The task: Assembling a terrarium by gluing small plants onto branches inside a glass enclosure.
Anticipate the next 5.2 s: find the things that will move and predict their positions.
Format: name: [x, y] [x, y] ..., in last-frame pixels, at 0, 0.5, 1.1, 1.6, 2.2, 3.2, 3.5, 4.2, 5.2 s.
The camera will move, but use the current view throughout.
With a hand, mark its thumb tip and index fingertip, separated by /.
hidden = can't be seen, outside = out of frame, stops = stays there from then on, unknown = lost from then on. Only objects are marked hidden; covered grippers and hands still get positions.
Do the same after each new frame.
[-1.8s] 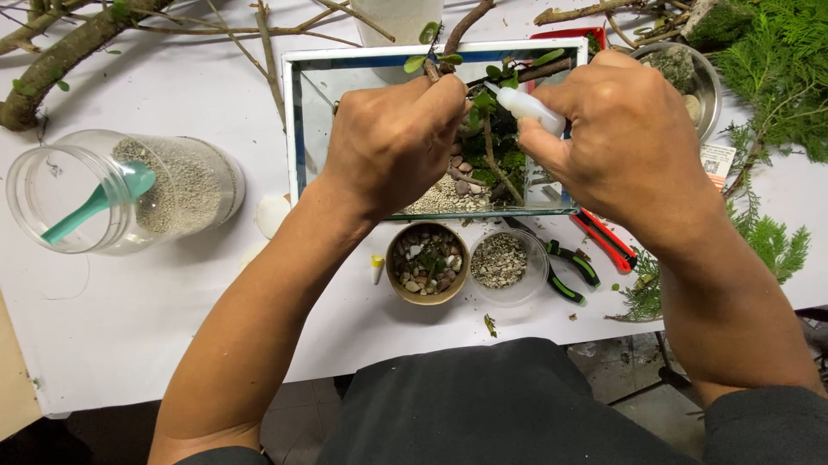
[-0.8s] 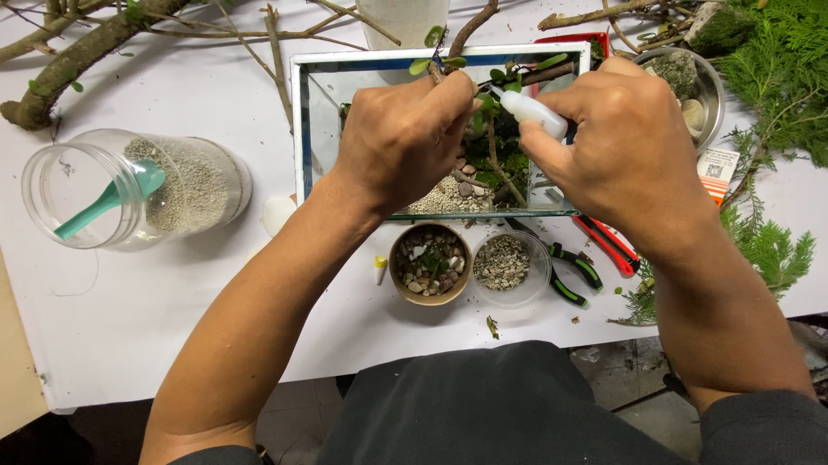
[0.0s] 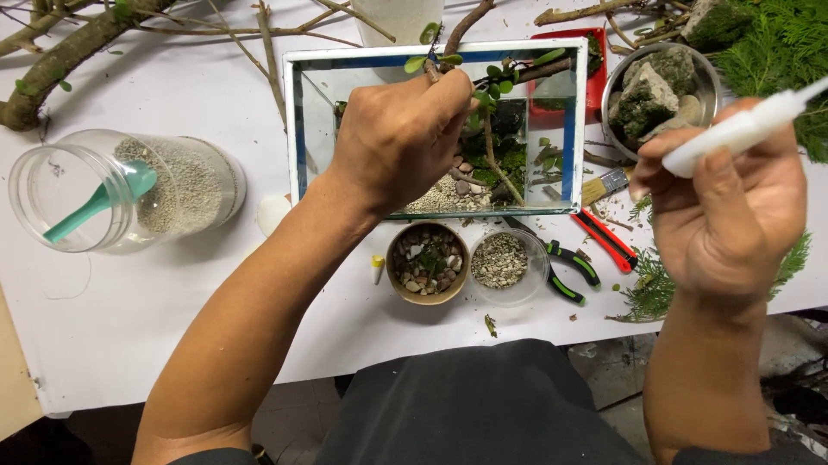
small white glue bottle: [737, 132] [618, 168] [585, 129] [560, 129] stops
left hand: [453, 88]/[448, 120] [441, 98]/[445, 124] [437, 101]/[443, 126] [438, 97]/[442, 124] [431, 99]/[444, 119] [424, 107]/[442, 121] [429, 101]/[452, 123] [428, 110]/[448, 123] [430, 109]/[448, 122]
right hand: [708, 149]/[721, 115] [597, 169]/[614, 174] [572, 128]/[586, 116] [557, 119]/[570, 114] [626, 142]/[629, 131] [494, 212]/[523, 212] [505, 204]/[535, 200] [510, 196]/[534, 201] [511, 195]/[534, 202]

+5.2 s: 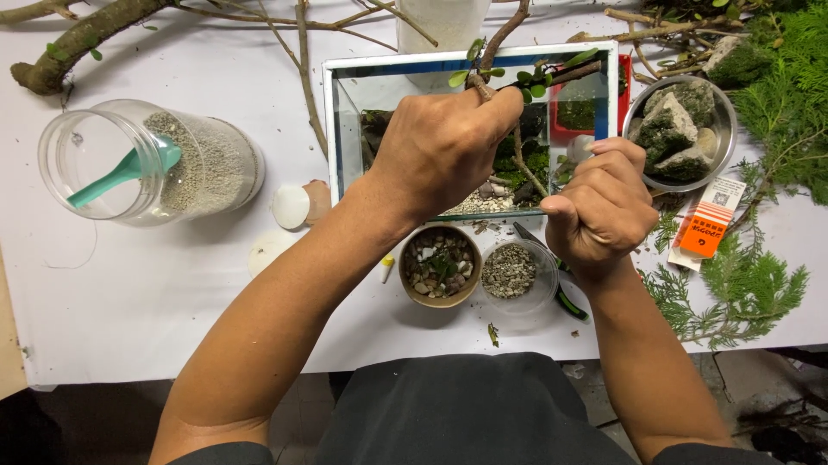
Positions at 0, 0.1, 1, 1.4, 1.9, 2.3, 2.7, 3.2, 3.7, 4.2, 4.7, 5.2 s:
left hand: [470, 115]/[486, 129] [469, 114]/[485, 130] [488, 103]/[496, 130] [487, 103]/[495, 131] [486, 102]/[494, 129] [490, 102]/[495, 129] [488, 103]/[493, 130] [487, 104]/[494, 130] [483, 99]/[496, 127] [488, 95]/[498, 122] stops

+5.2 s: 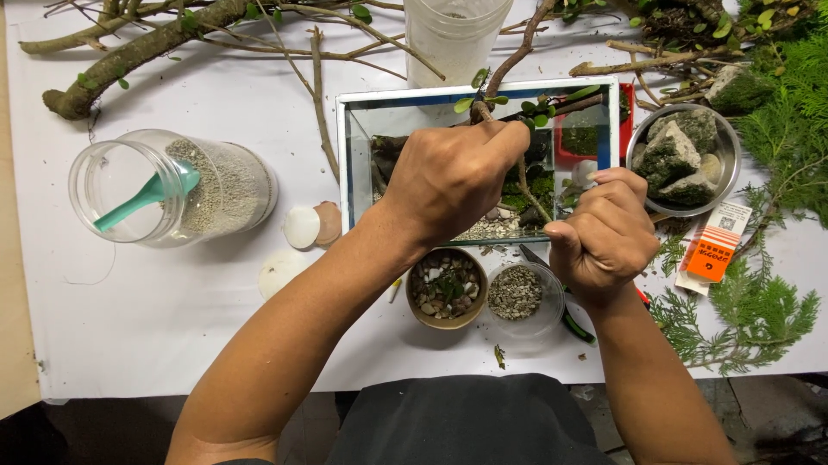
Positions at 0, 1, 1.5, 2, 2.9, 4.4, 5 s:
left hand: [492, 132]/[504, 155] [486, 140]/[502, 161] [483, 130]/[492, 146] [495, 116]/[499, 119] [503, 120]/[493, 147] [489, 125]/[515, 124] [488, 124]/[517, 124]
right hand: [541, 227]/[564, 241] [543, 224]/[566, 239] [543, 230]/[561, 238] [558, 239]/[549, 235] [569, 234]/[553, 256] [571, 241]/[616, 242] [589, 236]/[618, 239]

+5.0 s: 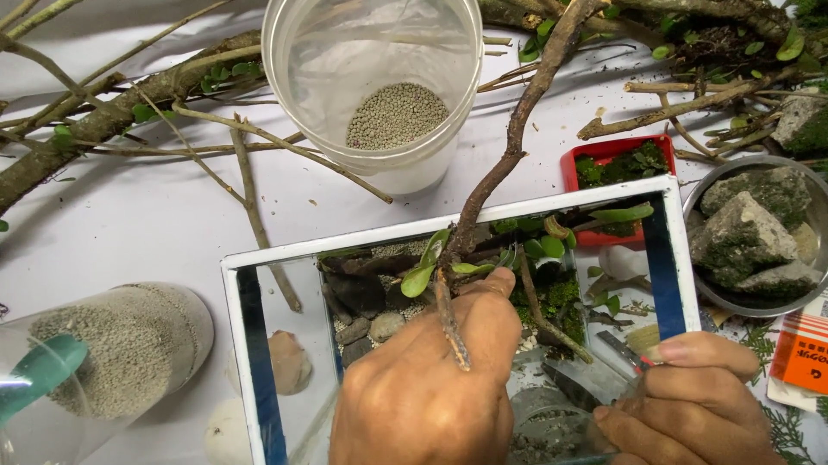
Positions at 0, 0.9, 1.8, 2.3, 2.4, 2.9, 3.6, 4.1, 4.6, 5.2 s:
metal tweezers: [506, 262] [511, 264] [512, 257] [517, 268] [518, 271] [535, 277] [522, 276] [471, 427] outside [427, 428]
left hand: [456, 304]/[507, 288] [502, 287]/[505, 324] [461, 303]/[509, 307] [487, 314]/[519, 309] [458, 331]/[524, 303] [480, 342]/[530, 369] [506, 309]/[512, 366] unknown
right hand: [637, 363]/[679, 362] [625, 399]/[610, 420] [627, 365]/[658, 372] [610, 433]/[591, 418] outside/[590, 419] outside/[588, 427] outside/[586, 423] outside/[589, 421] outside/[606, 436] outside/[605, 434]

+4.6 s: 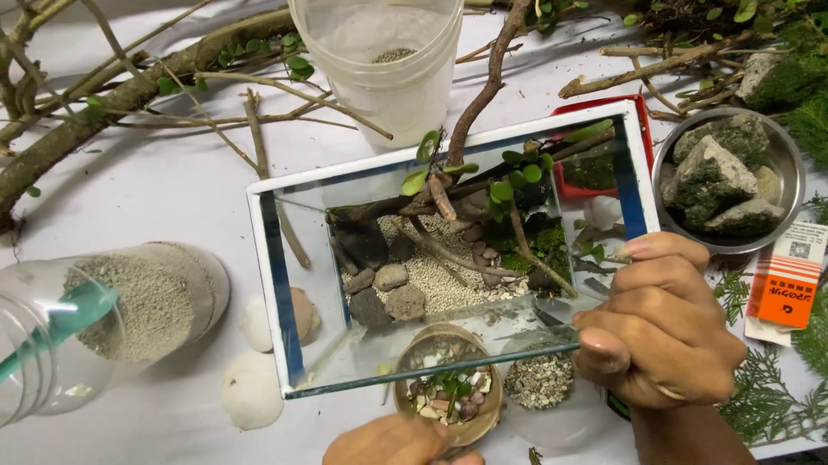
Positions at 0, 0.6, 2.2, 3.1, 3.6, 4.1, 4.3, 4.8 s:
metal tweezers: [446, 433] [430, 360] [415, 377] [430, 376] [416, 382] [416, 394] [424, 390] [416, 417]
small green leafy sprig: [454, 385] [454, 385] [454, 385] [454, 385] [444, 386] [460, 395] [473, 408] [484, 426]
left hand: [482, 455]/[446, 436] [434, 376]/[409, 378] [427, 378]/[410, 369] [417, 386]/[410, 386] [406, 398]/[398, 399] [406, 404]/[425, 405] [440, 422]/[436, 403] [452, 432]/[431, 444]
right hand: [589, 342]/[585, 334] [593, 345]/[585, 334] [809, 261]/[778, 251] [474, 412]/[473, 397] [484, 390]/[460, 363] [492, 398]/[488, 389] [502, 398]/[497, 393] [511, 416]/[508, 414]

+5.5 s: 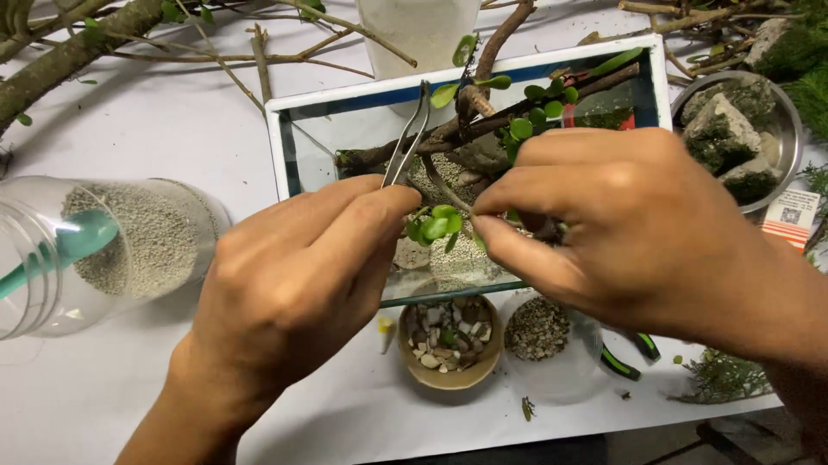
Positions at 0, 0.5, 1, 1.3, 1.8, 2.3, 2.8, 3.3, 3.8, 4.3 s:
metal tweezers: [404, 149] [405, 137] [406, 135] [412, 130] [404, 129] stops
small green leafy sprig: [440, 225] [425, 178] [429, 162] [428, 165] [426, 159] stops
left hand: [397, 207]/[413, 207] [349, 189]/[356, 208] [369, 174]/[372, 181] [372, 178]/[369, 176] [368, 176]/[368, 174] [374, 180]/[370, 176] [379, 174]/[371, 175] [376, 182]/[370, 173] [369, 173]/[361, 180] [369, 177]/[363, 178]
right hand: [472, 221]/[480, 222] [462, 168]/[490, 187] [458, 154]/[509, 186] [455, 156]/[502, 182] [455, 139]/[513, 180] [461, 139]/[517, 173] [463, 171]/[453, 149] [457, 166]/[464, 148] stops

